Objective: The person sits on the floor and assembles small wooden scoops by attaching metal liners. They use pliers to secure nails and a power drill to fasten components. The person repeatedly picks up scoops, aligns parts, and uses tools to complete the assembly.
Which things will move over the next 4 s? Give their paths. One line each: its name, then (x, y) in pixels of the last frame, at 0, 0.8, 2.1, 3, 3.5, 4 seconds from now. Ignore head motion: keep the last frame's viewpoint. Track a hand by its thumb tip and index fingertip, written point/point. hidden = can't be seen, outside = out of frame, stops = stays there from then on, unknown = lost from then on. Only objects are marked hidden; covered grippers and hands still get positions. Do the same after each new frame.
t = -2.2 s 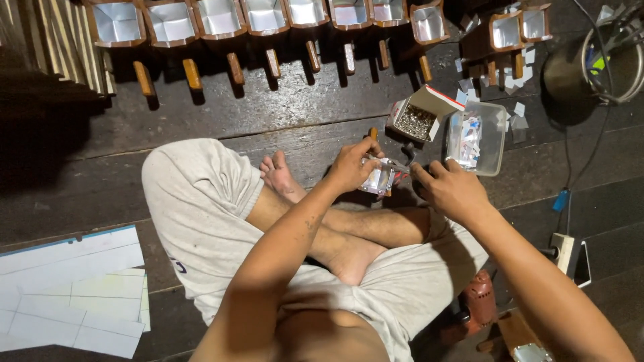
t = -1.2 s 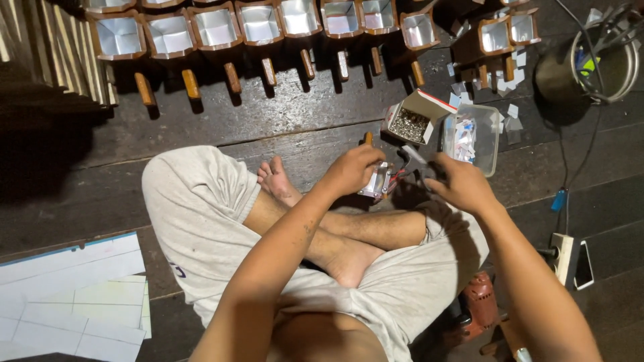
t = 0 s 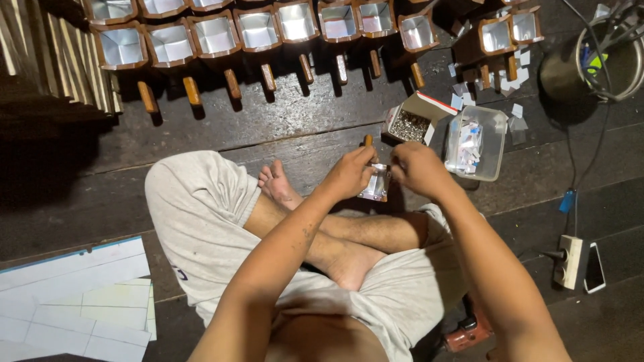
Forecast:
claw hammer with red and black handle: (395, 180) (395, 180) hidden hidden (399, 177) (431, 192)
left hand: (373, 170)/(374, 163) (369, 171)/(368, 167) (368, 170)/(362, 169) (367, 169)/(359, 171) stops
right hand: (392, 169)/(394, 159) (411, 129)/(408, 124) (378, 165)/(377, 165) (376, 165)/(380, 161) (387, 180)/(410, 172) (413, 194)/(435, 173)

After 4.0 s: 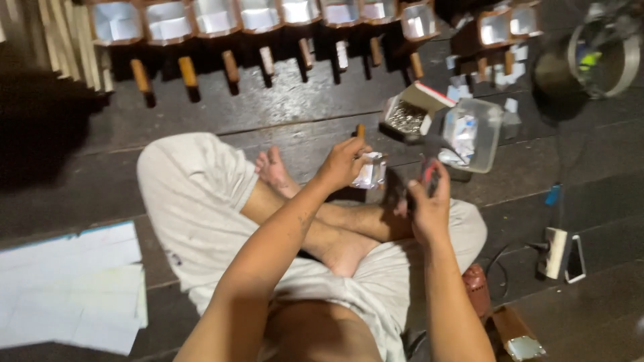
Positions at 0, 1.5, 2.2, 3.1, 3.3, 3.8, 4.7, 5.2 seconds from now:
wooden scoop with metal liner: (369, 170) (369, 170) (371, 168) (374, 171) (373, 169) (376, 169) (400, 169) (372, 164)
claw hammer with red and black handle: (431, 179) (390, 191) (406, 188) (441, 175) (423, 172) (396, 172) stops
left hand: (366, 158)/(357, 158) (369, 161)/(360, 163) (370, 158)/(358, 161) (384, 158)/(373, 150) (380, 154)/(375, 146) (374, 161)/(380, 155) (401, 174)/(395, 178) (372, 154)/(370, 145)
right hand: (412, 182)/(434, 162) (384, 203)/(393, 183) (398, 206)/(406, 191) (430, 184)/(448, 170) (421, 166)/(430, 164) (438, 187)/(459, 172) (407, 177)/(418, 160) (492, 251)/(504, 248)

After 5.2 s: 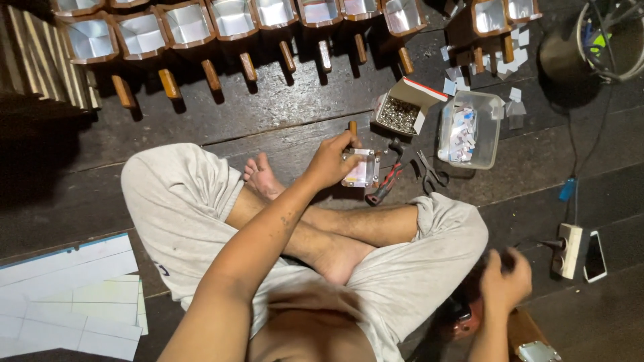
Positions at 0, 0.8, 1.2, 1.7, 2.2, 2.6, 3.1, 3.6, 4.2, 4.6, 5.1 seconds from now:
claw hammer with red and black handle: (389, 176) (389, 176) (389, 176) (389, 176) (389, 176) (389, 176) (398, 176) (405, 176) (387, 189) (397, 196) (400, 200)
left hand: (360, 157)/(357, 148) (355, 158)/(354, 149) (354, 156)/(349, 150) (353, 157)/(348, 151) (353, 155)/(345, 152) (353, 155)/(345, 150) (352, 155)/(345, 151) stops
right hand: (496, 252)/(509, 249) (393, 115)/(403, 108) (400, 117)/(410, 114) (375, 141)/(373, 133) (358, 158)/(360, 150) (357, 161)/(360, 152) (367, 156)/(376, 134) (401, 173)/(401, 170) (373, 194)/(390, 178) (385, 196)/(397, 189) (385, 201)/(402, 186)

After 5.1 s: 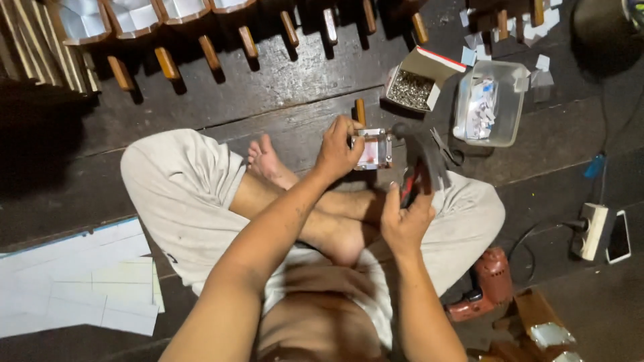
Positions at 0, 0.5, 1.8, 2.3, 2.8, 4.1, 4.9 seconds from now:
claw hammer with red and black handle: (411, 183) (437, 168) (393, 135) (403, 145) (387, 131) (398, 131) (392, 134)
left hand: (360, 138)/(352, 137) (363, 143)/(371, 131) (362, 136)/(358, 130) (363, 133)/(359, 128) (367, 135)/(364, 130) (367, 139)/(365, 129) (367, 139)/(367, 134)
right hand: (395, 184)/(413, 169) (431, 195)/(442, 173) (384, 129)/(401, 114) (407, 125)/(425, 121) (387, 121)/(403, 108) (399, 120)/(416, 109) (394, 122)/(409, 112)

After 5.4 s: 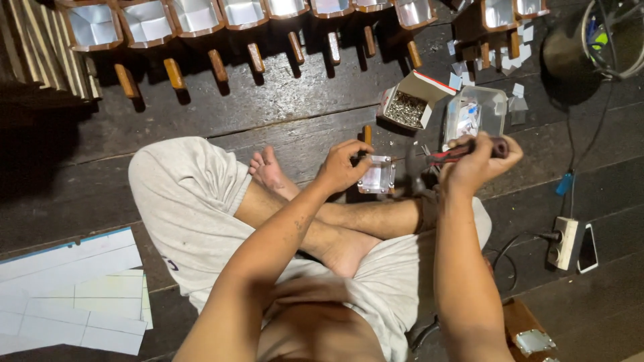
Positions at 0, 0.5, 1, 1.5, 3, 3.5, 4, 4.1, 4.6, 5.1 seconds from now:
wooden scoop with metal liner: (375, 173) (363, 163) (359, 161) (357, 158) (369, 164) (370, 164) (370, 165) (369, 165) (367, 163) (361, 164)
claw hammer with red and black handle: (455, 154) (399, 164) stops
red corded power drill: (490, 279) (490, 279) (486, 290) (480, 284) (435, 164) (428, 161) (417, 158) (416, 157) (459, 170) (534, 302)
left hand: (369, 159)/(373, 151) (361, 156)/(362, 148) (359, 151)/(369, 137) (356, 150)/(360, 136) (358, 151)/(354, 142) (358, 151)/(356, 143) (355, 153)/(356, 146) (353, 153)/(355, 147) (357, 151)/(354, 148) (408, 116)/(417, 112)
right hand: (483, 133)/(505, 140) (451, 154)/(469, 164) (484, 290)/(503, 306) (482, 301)/(463, 294) (450, 199)/(477, 143) (444, 196)/(471, 138) (431, 194)/(457, 138) (432, 194)/(457, 136) (466, 205)/(500, 143) (535, 332)/(522, 306)

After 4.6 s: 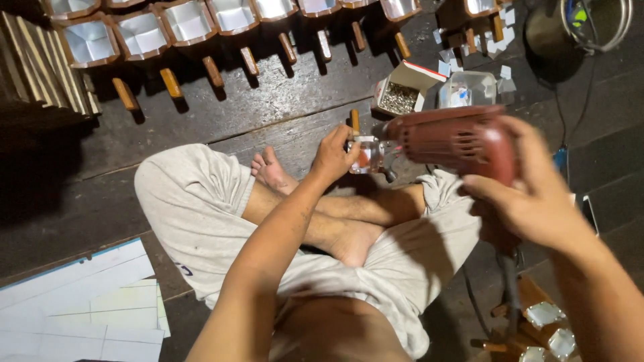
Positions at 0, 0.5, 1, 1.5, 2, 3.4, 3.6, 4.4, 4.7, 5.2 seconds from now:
claw hammer with red and black handle: (393, 156) (393, 156) (393, 156) (393, 156) (393, 156) (399, 153) (399, 152) (398, 153) (398, 152) (449, 144)
red corded power drill: (458, 146) (540, 274) (489, 272) (500, 267) (508, 268) stops
left hand: (355, 144)/(353, 140) (402, 105)/(410, 100) (409, 92)/(407, 97) (412, 92)/(417, 84) (391, 120)/(399, 110) (361, 140)/(377, 132) (360, 138)/(372, 130) (359, 139)/(370, 131) (358, 148)/(371, 135) (354, 148)/(355, 132)
right hand: (467, 181)/(494, 119) (543, 303)/(528, 280) (486, 296)/(473, 283) (504, 274)/(523, 277) (420, 165)/(430, 144) (403, 159)/(402, 141) (403, 159)/(402, 141) (402, 159)/(401, 141) (400, 162)/(399, 143) (435, 154)/(445, 140)

